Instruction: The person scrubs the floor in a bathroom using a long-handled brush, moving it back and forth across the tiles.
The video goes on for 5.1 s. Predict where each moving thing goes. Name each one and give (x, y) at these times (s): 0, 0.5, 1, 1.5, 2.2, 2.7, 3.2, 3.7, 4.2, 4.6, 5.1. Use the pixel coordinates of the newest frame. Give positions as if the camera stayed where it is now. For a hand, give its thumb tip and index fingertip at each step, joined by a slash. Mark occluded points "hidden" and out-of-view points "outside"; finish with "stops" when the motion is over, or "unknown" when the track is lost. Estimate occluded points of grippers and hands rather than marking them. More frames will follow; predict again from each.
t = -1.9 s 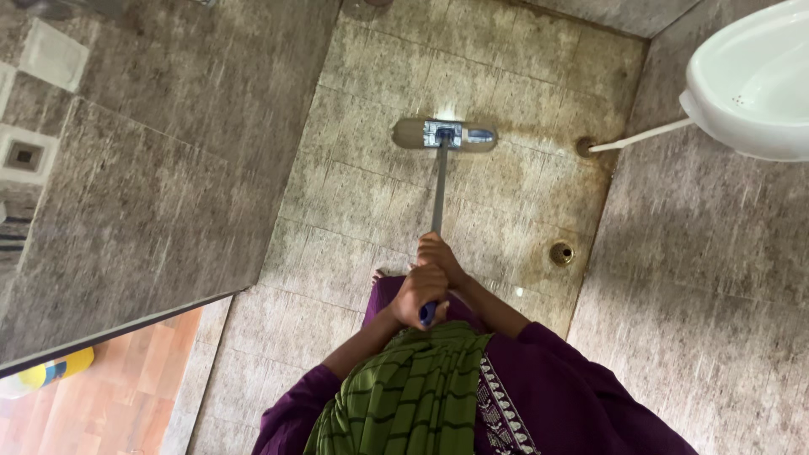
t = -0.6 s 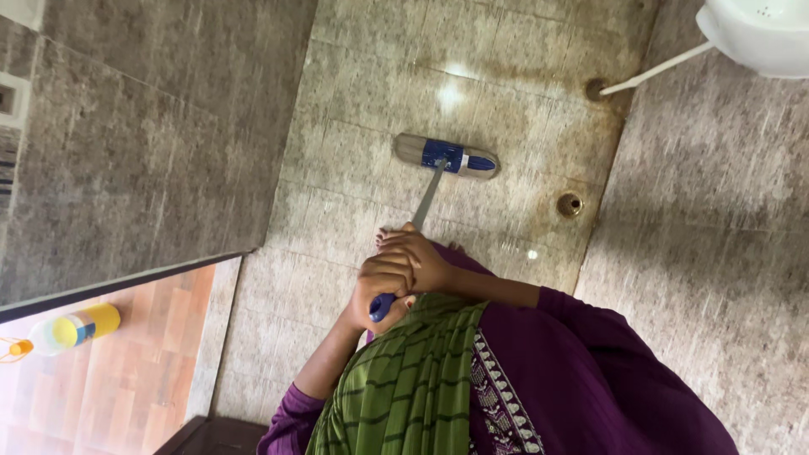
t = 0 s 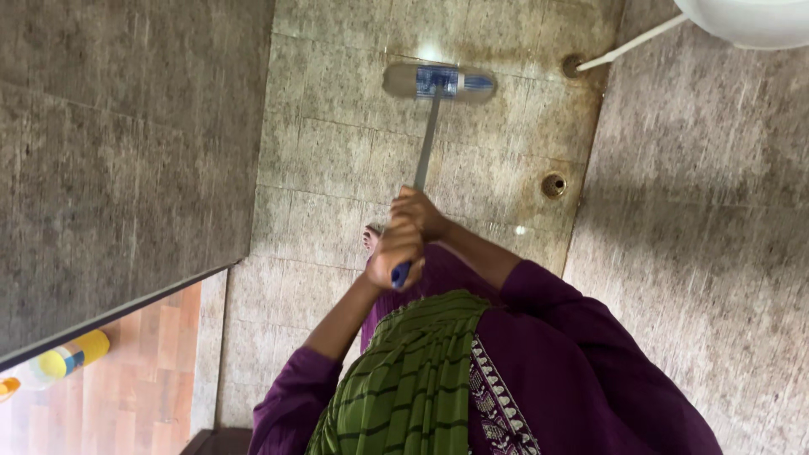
long-handled floor brush with blue head: (430, 134) (477, 71) (454, 170) (442, 179) (496, 105) (402, 258) (317, 329) (305, 146) (320, 154) (295, 292) (309, 305)
left hand: (425, 258)/(420, 259) (475, 209)/(476, 187) (441, 301)/(419, 298) (438, 307)/(419, 308) (484, 252)/(490, 245) (428, 392)/(414, 392) outside (345, 239)/(342, 236) (358, 284)/(356, 283) (321, 439)/(300, 443) outside/(319, 453)
right hand: (384, 223)/(396, 224) (459, 170)/(460, 166) (400, 245)/(414, 247) (400, 248)/(413, 255) (468, 210)/(486, 205) (381, 321)/(400, 315) (325, 381)/(334, 378) (315, 213)/(319, 209) (341, 250)/(344, 249) (298, 379)/(309, 366) (310, 372)/(328, 359)

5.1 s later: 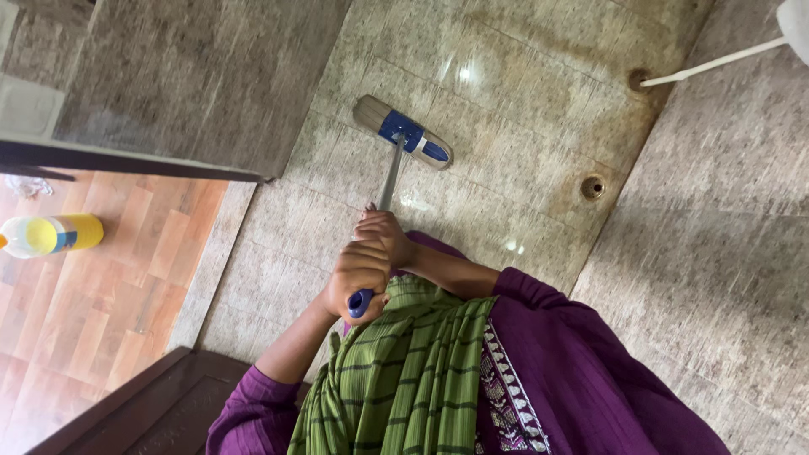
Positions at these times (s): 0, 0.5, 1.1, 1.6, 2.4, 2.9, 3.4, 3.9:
long-handled floor brush with blue head: (392, 174) (430, 79) (437, 86) (436, 142) (499, 57) (488, 95) (511, 131) (537, 113)
left hand: (384, 298)/(368, 293) (403, 187)/(402, 178) (409, 209)/(404, 204) (415, 251)/(408, 246) (451, 168)/(450, 163) (493, 208)/(481, 210) (552, 249)/(537, 242) (567, 205)/(548, 208)
right hand: (356, 247)/(374, 244) (385, 162)/(393, 158) (388, 176)/(402, 178) (382, 203)/(400, 213) (437, 145)/(444, 143) (447, 171)/(456, 180) (476, 203)/(484, 212) (483, 194)/(492, 201)

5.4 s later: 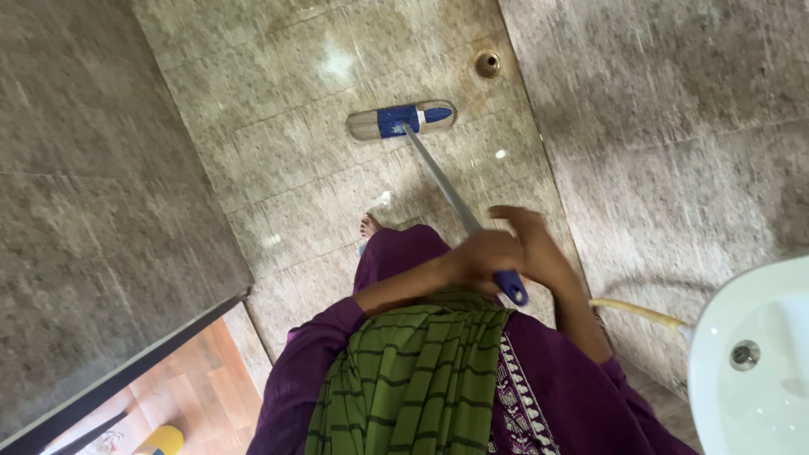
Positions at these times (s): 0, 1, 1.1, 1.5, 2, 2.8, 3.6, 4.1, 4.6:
long-handled floor brush with blue head: (439, 177) (407, 54) (406, 41) (389, 46) (464, 131) (461, 21) (463, 42) (477, 111) (463, 46)
left hand: (512, 279)/(514, 269) (470, 139)/(455, 141) (461, 121)/(446, 126) (439, 130)/(425, 134) (529, 208)/(511, 208) (508, 125)/(496, 124) (519, 124)/(508, 122) (543, 205)/(529, 210) (500, 160)/(498, 155)
right hand: (495, 251)/(496, 215) (446, 170)/(450, 174) (434, 152)/(441, 154) (419, 168)/(423, 162) (509, 239)/(515, 243) (488, 158)/(496, 156) (505, 159)/(512, 152) (521, 255)/(533, 250) (484, 186)/(493, 185)

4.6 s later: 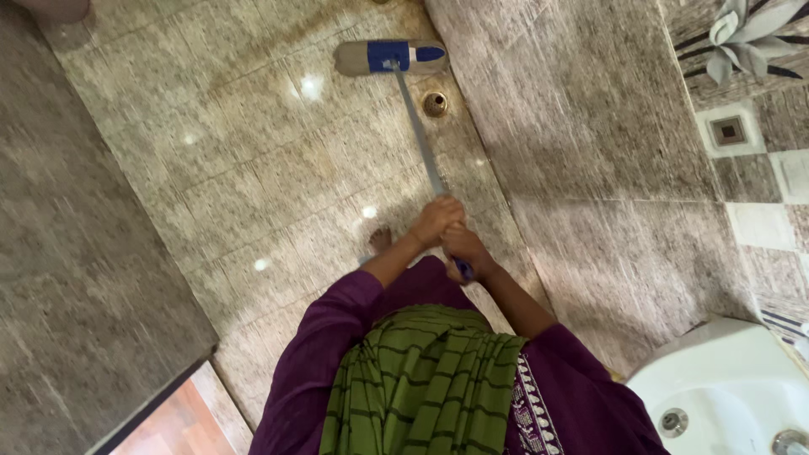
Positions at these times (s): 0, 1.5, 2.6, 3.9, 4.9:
long-handled floor brush with blue head: (417, 128) (387, 222) (338, 172) (270, 185) (282, 282)
left hand: (461, 226)/(459, 222) (455, 271)/(446, 277) (390, 246)/(383, 244) (308, 248)/(299, 249) (376, 326)/(371, 324)
right hand: (446, 261)/(454, 258) (438, 317)/(446, 318) (366, 289)/(374, 282) (266, 297)/(273, 290) (340, 404)/(354, 395)

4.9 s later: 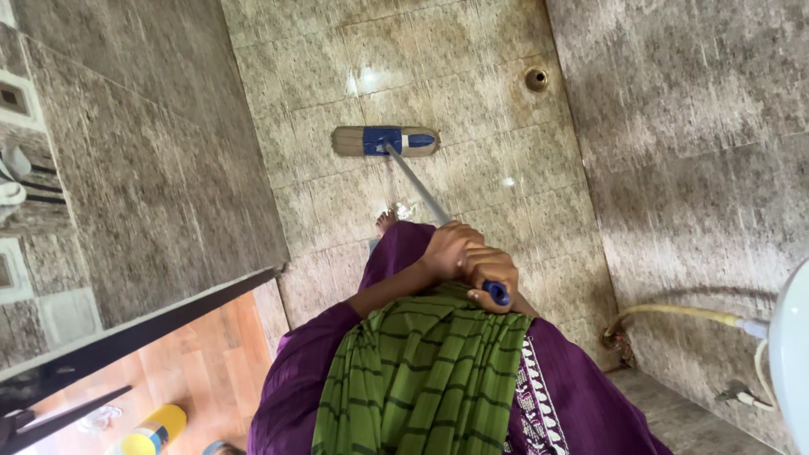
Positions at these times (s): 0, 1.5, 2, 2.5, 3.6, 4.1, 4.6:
long-handled floor brush with blue head: (416, 183) (361, 119) (369, 217) (347, 176) (344, 190) (333, 222) (260, 159)
left hand: (480, 255)/(476, 252) (396, 208)/(391, 199) (435, 288)/(427, 288) (411, 260)/(400, 252) (414, 264)/(413, 256) (432, 285)/(424, 278) (336, 228)/(324, 223)
right hand: (471, 290)/(482, 288) (370, 235)/(383, 234) (408, 347)/(421, 342) (374, 290)/(387, 293) (379, 309)/(399, 301) (387, 329)/(403, 329) (282, 259)/(301, 262)

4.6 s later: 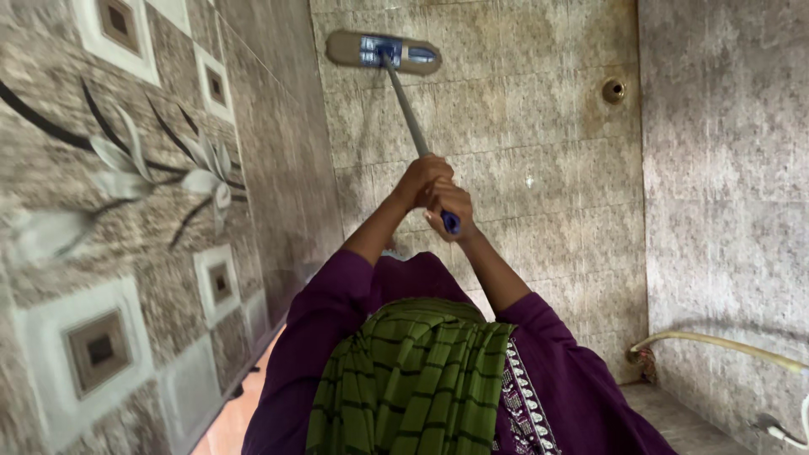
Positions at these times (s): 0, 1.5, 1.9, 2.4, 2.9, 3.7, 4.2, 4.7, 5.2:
long-handled floor brush with blue head: (406, 107) (475, 234) (431, 145) (410, 107) (436, 242) (455, 230) (411, 171) (437, 243) (447, 261)
left hand: (449, 192)/(438, 185) (552, 299)/(547, 299) (473, 224)/(468, 223) (433, 195)/(439, 188) (516, 327)/(509, 317) (481, 318)/(471, 313) (415, 257)/(410, 258) (482, 343)/(465, 341) (497, 376)/(475, 367)
right hand: (425, 209)/(439, 215) (570, 378)/(577, 371) (458, 255)/(463, 265) (416, 235)/(433, 227) (521, 395)/(535, 384) (464, 396)/(477, 375) (389, 308)/(407, 298) (471, 392)/(470, 398) (500, 436)/(501, 441)

